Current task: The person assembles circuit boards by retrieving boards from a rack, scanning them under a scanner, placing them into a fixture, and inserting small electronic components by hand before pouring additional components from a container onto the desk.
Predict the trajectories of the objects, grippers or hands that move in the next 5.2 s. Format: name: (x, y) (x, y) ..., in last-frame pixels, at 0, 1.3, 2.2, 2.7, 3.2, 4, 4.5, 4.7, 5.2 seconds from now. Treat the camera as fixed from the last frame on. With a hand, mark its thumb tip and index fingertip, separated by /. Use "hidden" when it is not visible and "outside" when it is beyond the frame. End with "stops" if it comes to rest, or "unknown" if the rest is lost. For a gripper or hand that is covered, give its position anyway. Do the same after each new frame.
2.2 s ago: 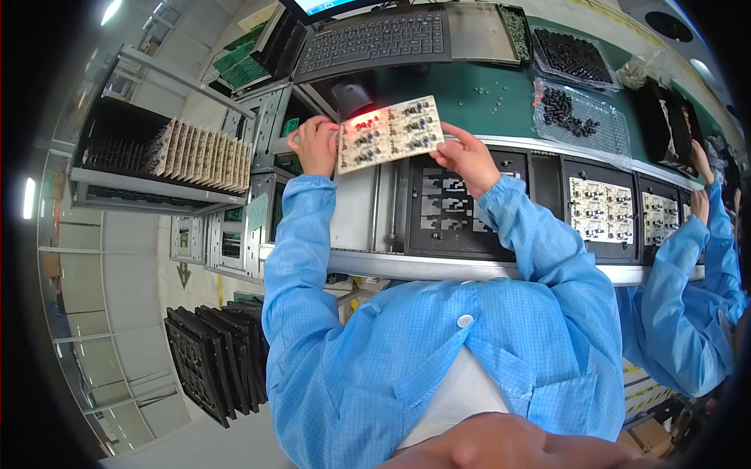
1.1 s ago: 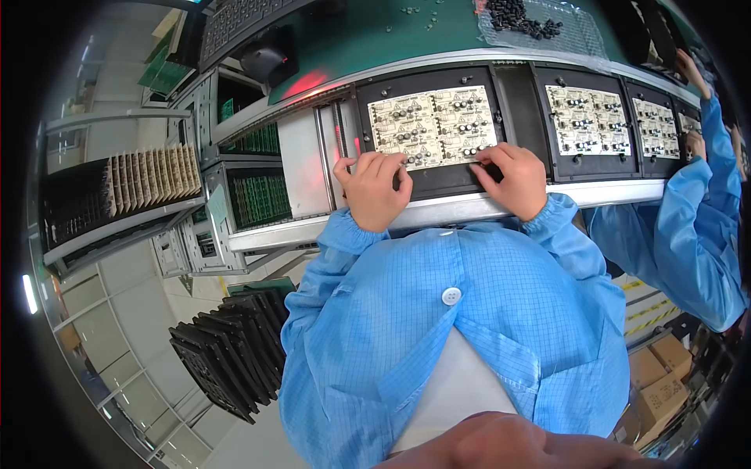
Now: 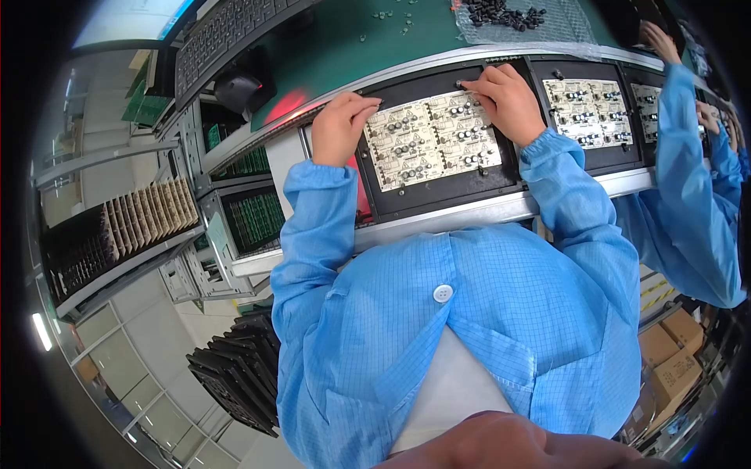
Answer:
bunch of small green components: (387, 16) (387, 16) (387, 16) (387, 16) (381, 27) (370, 45) (378, 88) (399, 101) (406, 130)
left hand: (373, 110)/(376, 102) (380, 43)/(370, 35) (428, 120)/(430, 115) (426, 125)/(431, 122) (409, 12)/outside (363, 47)/(367, 39) (366, 89)/(376, 85) (389, 101)/(399, 96) (403, 130)/(407, 121)
right hand: (479, 94)/(465, 82) (447, 51)/(445, 41) (485, 89)/(483, 82) (481, 89)/(478, 81) (480, 91)/(472, 82) (473, 156)/(475, 149) (468, 142)/(471, 137) (469, 142)/(472, 136) (461, 138)/(462, 132)

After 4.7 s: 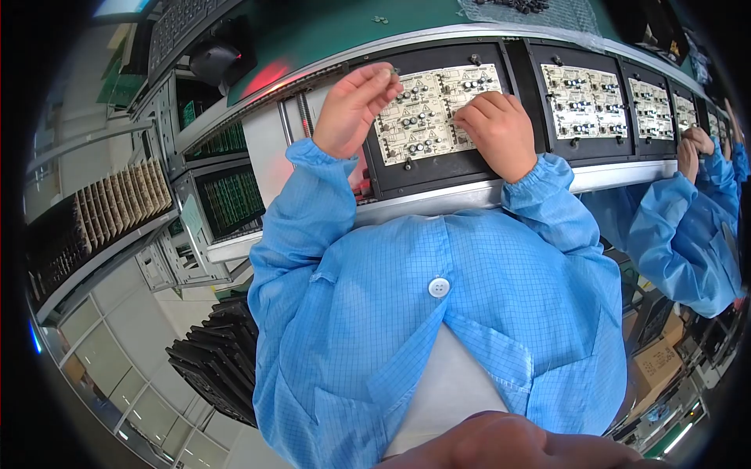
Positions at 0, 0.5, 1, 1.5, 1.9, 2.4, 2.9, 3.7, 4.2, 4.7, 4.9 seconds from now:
bunch of small green components: (393, 74) (399, 105) (387, 105) (390, 103) (392, 101) (398, 116) (409, 133) (395, 129) (394, 128) (419, 144) (435, 146)
left hand: (379, 75)/(390, 70) (393, 105)/(396, 96) (378, 106)/(382, 100) unknown
right hand: (460, 121)/(464, 115) (454, 117)/(455, 111) (470, 112)/(464, 103) (477, 113)/(470, 104) (480, 131)/(478, 122) (482, 145)/(482, 138) (481, 146)/(482, 137) (422, 129)/(422, 123) (425, 126)/(426, 120) (435, 114)/(441, 105) (448, 102)/(454, 95)

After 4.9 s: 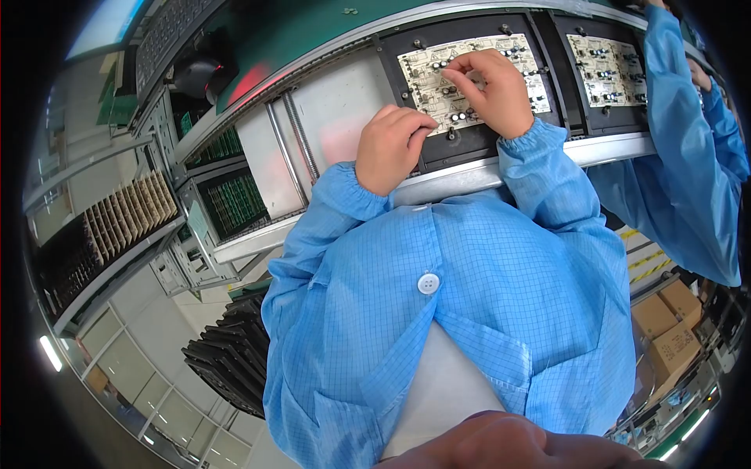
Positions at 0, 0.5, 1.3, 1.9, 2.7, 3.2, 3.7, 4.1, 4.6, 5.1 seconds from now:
cream circuit board panel: hidden hidden hidden hidden hidden (109, 231) (219, 167) (278, 113) (252, 93) (245, 91)
black board fixture tray: (219, 382) (219, 382) (221, 404) (255, 181) (323, 137) (337, 127) stops
left hand: (427, 131)/(432, 126) (412, 63)/(417, 52) (225, 382)/(208, 394) (293, 222)/(293, 196) (244, 192)/(241, 185) (109, 252)/(106, 251) (179, 266)/(174, 256) (205, 166)/(205, 165) (204, 128)/(202, 126) (193, 130)/(191, 124)
right hand: (448, 75)/(454, 66) (449, 79)/(455, 71) (402, 130)/(406, 126) (356, 212)/(323, 194) (400, 176)/(390, 171) (397, 158)/(396, 157) (318, 71)/(307, 75) (335, 66)/(325, 73) (284, 78)/(286, 68) (275, 82)/(277, 69)

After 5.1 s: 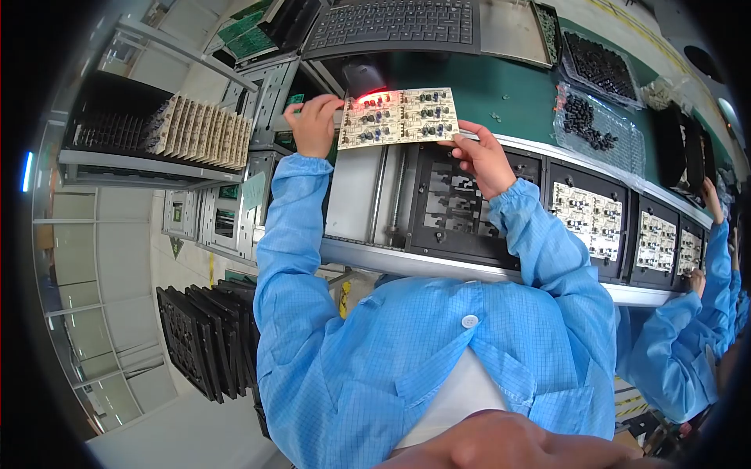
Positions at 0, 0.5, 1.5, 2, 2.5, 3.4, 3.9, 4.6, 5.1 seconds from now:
cream circuit board panel: (399, 117) (450, 152) (475, 188) (473, 191) (469, 191) (478, 190) stops
left hand: (335, 110)/(341, 105) (159, 203)/(151, 191) (84, 273)/(79, 287) (90, 306)/(83, 326) (289, 202)/(257, 180) (421, 181)/(421, 158) (419, 177)/(417, 160) (441, 148)/(448, 144) (481, 114)/(489, 108)
right hand: (456, 136)/(455, 126) (506, 181)/(505, 164) (522, 230)/(529, 213) (523, 230)/(528, 214) (496, 233)/(504, 232) (526, 205)/(527, 197) (517, 175)/(517, 154) (518, 170)/(515, 165) (503, 123)/(508, 122)

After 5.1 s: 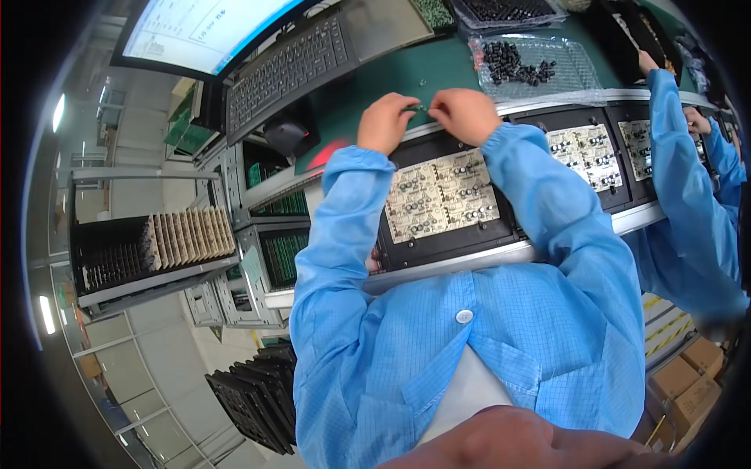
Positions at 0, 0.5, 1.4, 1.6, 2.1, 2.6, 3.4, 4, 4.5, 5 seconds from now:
left hand: (410, 115)/(414, 105) (396, 99)/(396, 97) (419, 168)/(420, 160) (435, 182)/(436, 173) (441, 182)/(445, 178) (417, 185)/(418, 160) (458, 221)/(461, 221) (395, 210)/(397, 207) (385, 209)/(385, 207) (386, 210)/(386, 206)
right hand: (435, 113)/(440, 108) (417, 108)/(423, 100) (421, 95)/(424, 95) (453, 123)/(449, 129) (475, 159)/(469, 154) (459, 201)/(462, 195) (483, 183)/(476, 165) (417, 189)/(417, 183) (414, 187)/(414, 182) (417, 77)/(422, 54)

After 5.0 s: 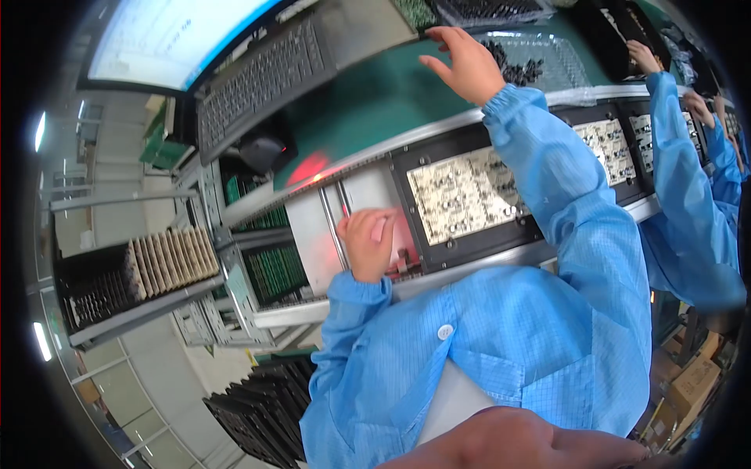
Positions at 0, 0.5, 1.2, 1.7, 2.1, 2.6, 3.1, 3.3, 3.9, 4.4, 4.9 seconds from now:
black bin of green components: (417, 13) outside outside (400, 6) (401, 48) (406, 56) (416, 70) (416, 68) (439, 62) (446, 54) (439, 53)
left hand: (393, 220)/(392, 216) (385, 216)/(384, 214) (385, 217)/(384, 213) (384, 216)/(383, 213) (379, 194)/(370, 177) (374, 63)/(354, 67) (363, 61)/(361, 54) (360, 61)/(361, 56) (355, 64)/(367, 58) (368, 62)/(380, 61) (369, 63)/(379, 61)
right hand: (422, 64)/(427, 37) outside outside outside (434, 38)/(440, 35) (424, 9)/(430, 11) (446, 43)/(455, 49) (445, 32)/(436, 37) (471, 35)/(462, 46) (472, 23)/(466, 34) (451, 25)/(453, 35)

